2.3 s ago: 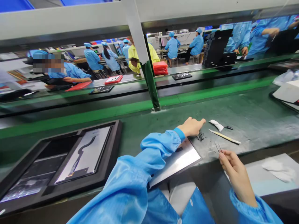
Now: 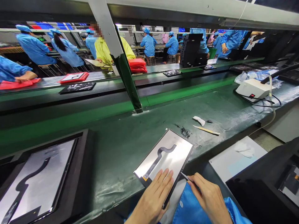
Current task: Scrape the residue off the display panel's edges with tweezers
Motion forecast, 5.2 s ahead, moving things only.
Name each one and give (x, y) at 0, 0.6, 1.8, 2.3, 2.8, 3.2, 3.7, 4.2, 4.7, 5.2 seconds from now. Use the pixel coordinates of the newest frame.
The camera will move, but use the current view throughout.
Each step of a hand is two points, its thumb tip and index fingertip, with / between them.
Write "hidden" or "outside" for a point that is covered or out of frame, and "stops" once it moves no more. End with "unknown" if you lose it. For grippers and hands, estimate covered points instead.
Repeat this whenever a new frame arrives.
left hand: (166, 193)/(175, 179) (175, 199)/(178, 179) (173, 184)/(176, 164) (173, 183)/(177, 164) (174, 183)/(177, 164) (171, 183)/(182, 172) (172, 184)/(181, 167) (172, 185)/(177, 165) stops
right hand: (190, 181)/(187, 184) (188, 177)/(187, 183) (189, 174)/(188, 183) (188, 180)/(186, 182) (188, 181)/(188, 187) (188, 174)/(188, 183) (185, 177)/(193, 187) (186, 178)/(187, 180) (189, 179)/(186, 181) (189, 177)/(188, 186)

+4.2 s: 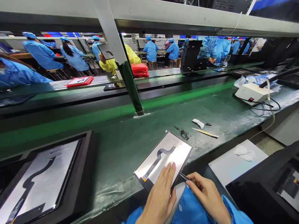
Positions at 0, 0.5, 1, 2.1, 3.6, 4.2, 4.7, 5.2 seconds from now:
right hand: (185, 180)/(186, 182) (188, 181)/(184, 182) (188, 179)/(187, 188) (184, 176)/(190, 187) (187, 176)/(184, 187) stops

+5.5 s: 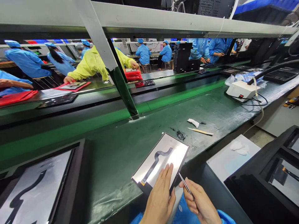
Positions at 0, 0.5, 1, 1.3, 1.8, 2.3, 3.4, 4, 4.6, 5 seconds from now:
metal tweezers: (185, 183) (184, 181) (184, 181) (183, 179) stops
left hand: (169, 187)/(172, 167) (169, 187)/(173, 167) (169, 187)/(173, 167) (169, 187)/(173, 166) (168, 186)/(172, 166) (167, 186)/(172, 166) (156, 194)/(166, 175) (153, 197)/(165, 176) (153, 199)/(164, 175) (153, 200)/(164, 176)
right hand: (186, 177)/(182, 189) (186, 178)/(182, 189) (185, 177)/(181, 188) (185, 176)/(183, 187) (184, 175)/(184, 185) (184, 175)/(187, 184) (183, 176)/(187, 185) (183, 177)/(184, 188) stops

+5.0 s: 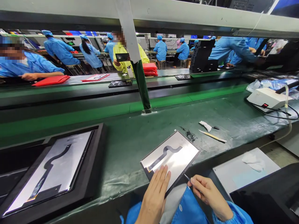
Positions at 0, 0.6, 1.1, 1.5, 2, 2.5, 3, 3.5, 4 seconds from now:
metal tweezers: (189, 179) (190, 177) (194, 175) (196, 171) (206, 166) (199, 166) (201, 161) (209, 162) (198, 175)
left hand: (156, 192)/(170, 172) (156, 194)/(170, 172) (156, 194)/(170, 172) (157, 193)/(170, 172) (156, 194)/(171, 173) (178, 181)/(179, 172) (197, 156)/(195, 159) (192, 130)/(191, 134) (182, 146)/(186, 135)
right hand: (191, 176)/(188, 187) (192, 175)/(190, 185) (196, 172)/(193, 182) (199, 169)/(195, 179) (206, 164)/(203, 172) (200, 168)/(198, 173) (203, 164)/(199, 166) (212, 164)/(207, 169) (202, 178)/(197, 184)

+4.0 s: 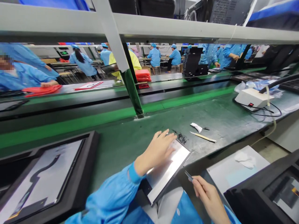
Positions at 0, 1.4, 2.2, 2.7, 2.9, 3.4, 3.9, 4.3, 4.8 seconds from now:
metal tweezers: (189, 177) (178, 184) (178, 188) (179, 185) (178, 186) (177, 186) (176, 185) (179, 191) (178, 190)
left hand: (172, 148)/(176, 138) (144, 199)/(163, 175) (146, 198)/(164, 178) (148, 194)/(164, 177) (146, 195)/(163, 177) (146, 199)/(164, 177) (156, 195)/(171, 182) (161, 191)/(174, 180) (163, 188)/(174, 179)
right hand: (192, 179)/(189, 186) (180, 188)/(179, 192) (176, 184)/(177, 194) (176, 186)/(182, 196) (177, 190)/(177, 193) (175, 189)/(175, 194) (174, 184)/(182, 196) (175, 186)/(177, 194) (175, 185)/(176, 194)

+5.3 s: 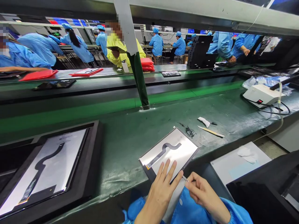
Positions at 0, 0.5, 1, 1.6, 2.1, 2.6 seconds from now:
left hand: (170, 180)/(182, 171) (162, 183)/(174, 165) stops

